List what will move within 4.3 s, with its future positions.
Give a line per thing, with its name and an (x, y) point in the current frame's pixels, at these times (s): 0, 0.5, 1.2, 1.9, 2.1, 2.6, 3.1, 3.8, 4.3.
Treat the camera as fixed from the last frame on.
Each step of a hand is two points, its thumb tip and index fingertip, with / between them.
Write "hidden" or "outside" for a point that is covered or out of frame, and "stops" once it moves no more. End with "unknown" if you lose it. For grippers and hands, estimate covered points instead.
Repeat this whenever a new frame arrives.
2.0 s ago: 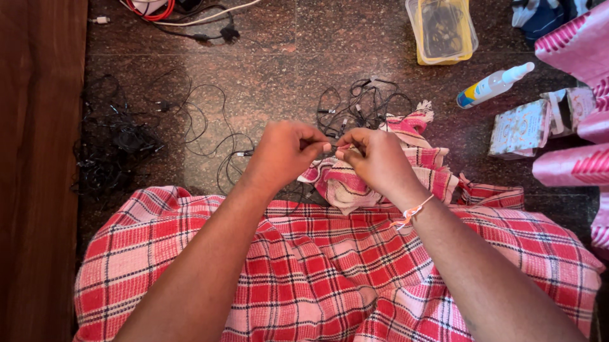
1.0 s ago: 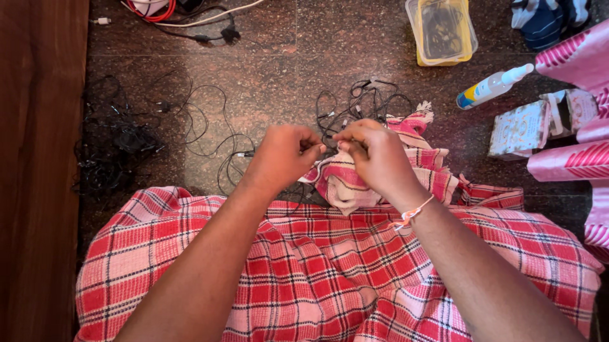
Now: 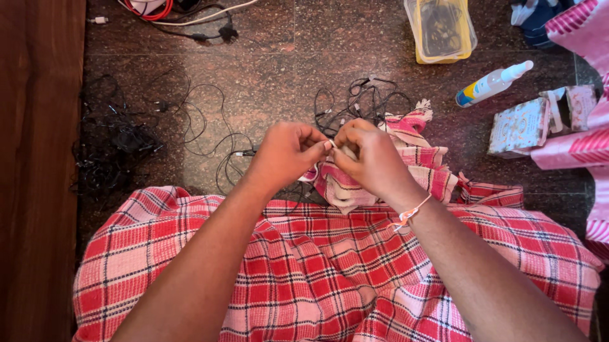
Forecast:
pink cotton swab: (335, 145) (337, 145) (336, 146) (331, 138) (329, 139) (334, 133) (338, 146) (337, 150) (344, 139)
right hand: (335, 154)/(340, 147) (338, 154)/(339, 142) (337, 153)/(339, 142) (335, 147)/(335, 140) (332, 144)/(333, 136) (335, 152)/(333, 132) (338, 149)/(338, 144) (339, 153)/(335, 147) (349, 143)/(342, 133)

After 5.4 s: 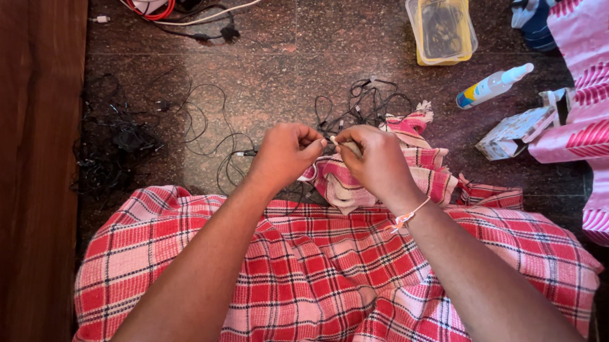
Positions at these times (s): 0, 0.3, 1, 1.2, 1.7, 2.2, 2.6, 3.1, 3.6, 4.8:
right hand: (339, 145)/(339, 137) (335, 147)/(331, 138) (336, 148)/(338, 139) (336, 148)/(339, 140) (339, 150)/(339, 143) (340, 149)/(336, 142) (345, 143)/(340, 137) (337, 150)/(333, 141) (332, 156)/(331, 146) (344, 146)/(339, 141)

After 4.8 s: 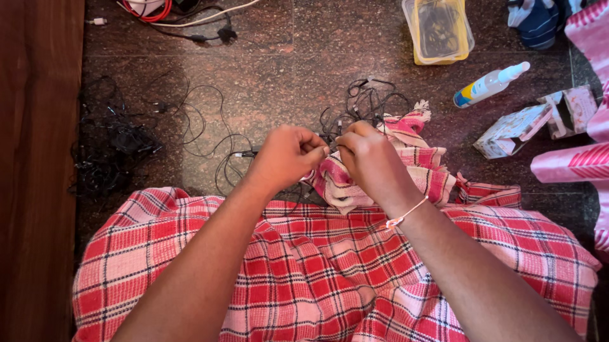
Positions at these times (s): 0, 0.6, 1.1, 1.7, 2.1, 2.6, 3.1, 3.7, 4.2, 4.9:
left hand: (325, 151)/(324, 152) (323, 148)/(320, 148) (322, 145)/(327, 145) (319, 144)/(327, 142) (318, 145)/(324, 144) (325, 147)/(322, 147) (322, 144)/(320, 144) (319, 142)/(317, 141) (325, 148)/(323, 147) (324, 147)/(322, 145)

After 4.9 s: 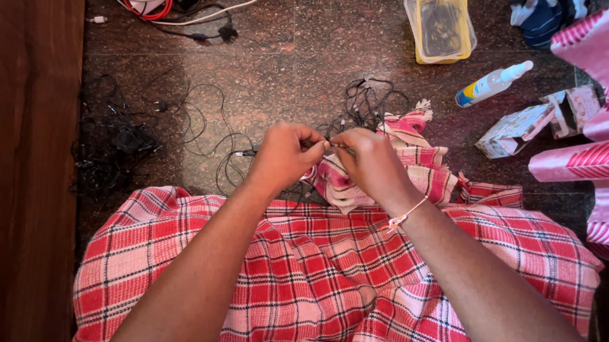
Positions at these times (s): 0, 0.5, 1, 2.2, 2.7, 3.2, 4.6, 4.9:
pink cotton swab: (334, 144) (337, 144) (330, 145) (330, 145) (330, 146) (329, 146) (333, 132) (335, 131)
left hand: (324, 145)/(322, 143) (324, 147)/(322, 146) (322, 145)/(322, 145) (328, 137)/(331, 140) (324, 138)/(330, 129) (322, 137)/(322, 122) (321, 137)/(324, 132) (324, 144)/(327, 132)
right hand: (338, 148)/(335, 140) (340, 147)/(337, 140) (336, 152)/(333, 144) (334, 150)/(334, 145) (336, 148)/(333, 141) (330, 149)/(330, 142) (339, 138)/(336, 128) (341, 138)/(339, 125)

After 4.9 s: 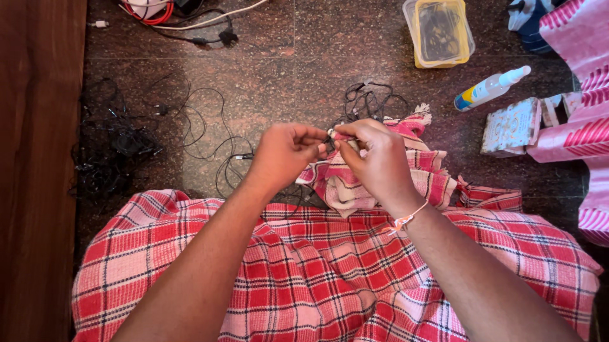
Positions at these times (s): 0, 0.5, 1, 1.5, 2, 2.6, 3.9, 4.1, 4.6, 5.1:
pink cotton swab: (334, 136) (331, 137) (327, 144) (330, 142) (325, 146) (331, 141) (324, 147) (334, 139) (334, 139) (327, 142)
right hand: (339, 143)/(338, 129) (338, 145)/(335, 136) (334, 153)/(328, 144) (339, 147)/(333, 139) (331, 156)/(327, 147) (339, 147)/(335, 138) (330, 159)/(326, 150) (339, 147)/(336, 137) (340, 145)/(337, 136) (334, 150)/(331, 142)

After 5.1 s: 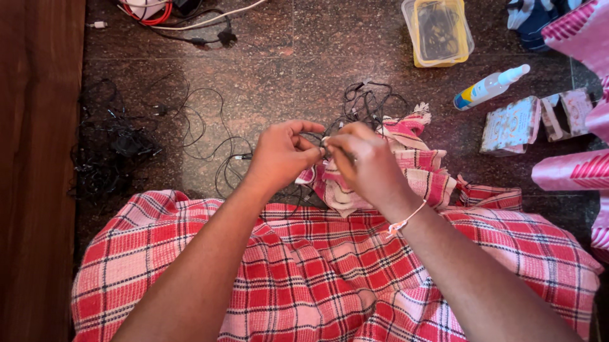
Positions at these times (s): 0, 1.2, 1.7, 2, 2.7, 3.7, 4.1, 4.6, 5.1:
pink cotton swab: (326, 142) (330, 146) (334, 150) stops
left hand: (321, 153)/(322, 131) (321, 152)/(323, 139) (326, 154)/(323, 146) (325, 155)/(322, 149) (323, 151)/(319, 144) stops

